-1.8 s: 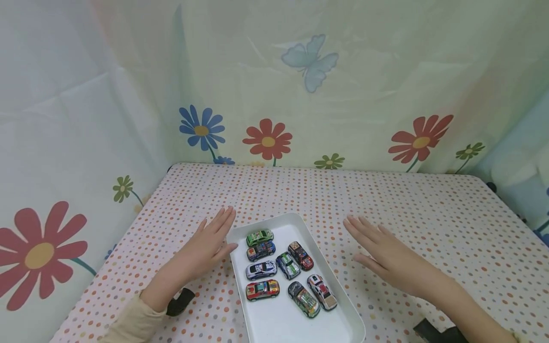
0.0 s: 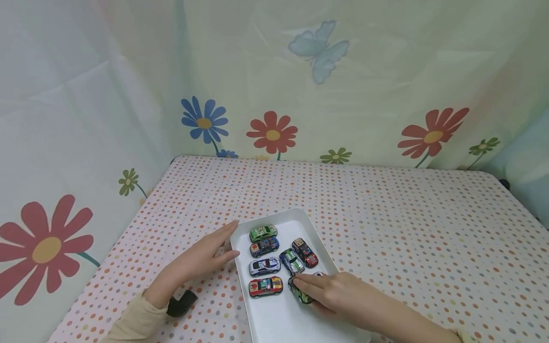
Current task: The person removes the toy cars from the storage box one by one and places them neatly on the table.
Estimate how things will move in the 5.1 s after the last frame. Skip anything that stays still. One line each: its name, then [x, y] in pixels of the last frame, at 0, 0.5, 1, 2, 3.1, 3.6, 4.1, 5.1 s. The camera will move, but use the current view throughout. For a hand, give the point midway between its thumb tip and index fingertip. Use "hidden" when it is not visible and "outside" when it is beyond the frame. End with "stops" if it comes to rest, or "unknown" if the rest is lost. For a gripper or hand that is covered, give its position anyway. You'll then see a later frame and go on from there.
olive green patterned toy car: [301, 291] [317, 264] [355, 217] [350, 221] stops
white and red toy car: [319, 275] [319, 275] [319, 275] [319, 275] [322, 285] [321, 282] [323, 265] [364, 216]
right hand: [314, 293] [330, 263] [372, 218] [367, 228] [328, 289] [330, 288] [336, 266] [378, 215]

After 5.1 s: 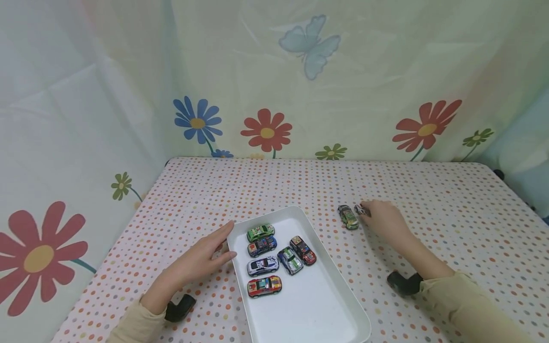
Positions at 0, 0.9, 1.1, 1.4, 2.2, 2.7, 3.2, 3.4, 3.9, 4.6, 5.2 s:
blue toy car with green and white stripes: [290, 260] [290, 260] [290, 260] [290, 260] [290, 266] [292, 271] [293, 274] [296, 276] [292, 290] [307, 282] [350, 222]
right hand: [374, 211] [376, 209] [374, 205] [332, 223] [301, 268] [301, 271] [301, 268] [305, 264] [297, 290] [314, 279] [359, 216]

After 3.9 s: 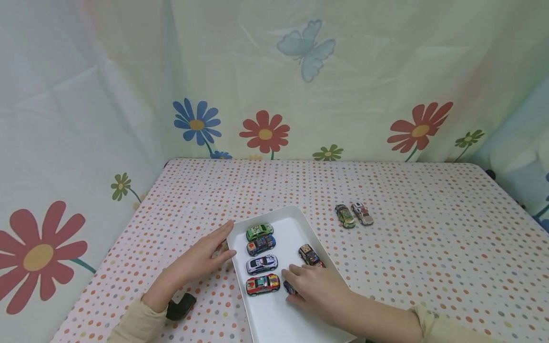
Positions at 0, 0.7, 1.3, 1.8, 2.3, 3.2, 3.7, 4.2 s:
blue toy car with green and white stripes: [291, 287] [305, 278] [347, 220] [379, 207] stops
right hand: [296, 287] [312, 276] [356, 214] [386, 200] [388, 204] [366, 204] [317, 254] [312, 255]

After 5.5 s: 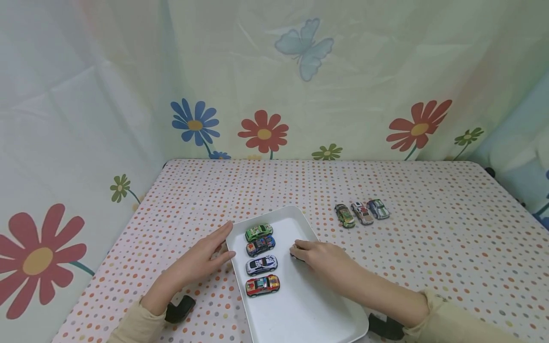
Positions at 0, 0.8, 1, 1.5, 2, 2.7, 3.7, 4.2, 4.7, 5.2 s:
black and red toy car: [298, 254] [362, 211] [381, 203] [398, 204] [393, 203] stops
red and orange toy car: [262, 285] [262, 285] [262, 285] [262, 285] [262, 285] [262, 285] [259, 286] [253, 289] [252, 289] [283, 240]
right hand: [310, 255] [368, 210] [388, 203] [407, 203] [401, 203] [401, 199] [271, 290] [270, 293] [266, 291] [296, 243]

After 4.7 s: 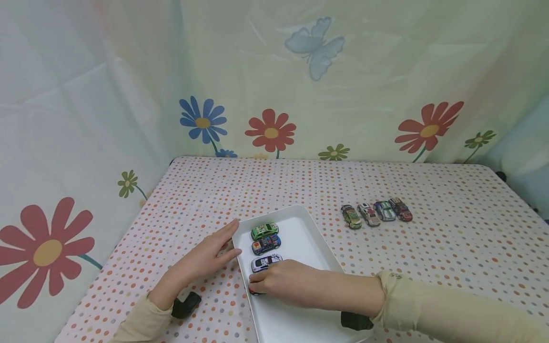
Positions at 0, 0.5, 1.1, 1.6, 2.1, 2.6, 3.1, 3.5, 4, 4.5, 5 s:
red and orange toy car: [256, 288] [289, 240] [366, 228] [360, 241] [361, 244] [361, 244] [363, 247] stops
white and blue toy car: [267, 262] [267, 262] [267, 262] [267, 262] [267, 262] [267, 262] [267, 262] [267, 262] [264, 266] [265, 266] [258, 272]
right hand: [271, 290] [302, 243] [375, 228] [371, 242] [372, 247] [374, 248] [374, 241] [333, 220] [279, 263] [276, 262] [272, 266]

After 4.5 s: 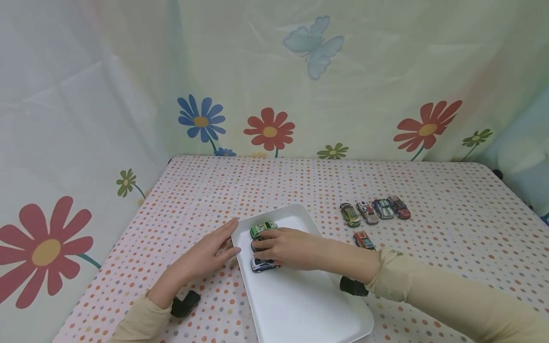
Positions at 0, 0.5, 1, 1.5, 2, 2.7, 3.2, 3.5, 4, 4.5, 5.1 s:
white and blue toy car: [264, 264] [257, 270] [255, 272] [261, 262] [334, 217] [384, 234] [378, 237] [379, 237] [383, 239] stops
right hand: [276, 260] [272, 265] [267, 268] [271, 262] [344, 215] [395, 234] [391, 237] [391, 238] [365, 205] [282, 245] [271, 250]

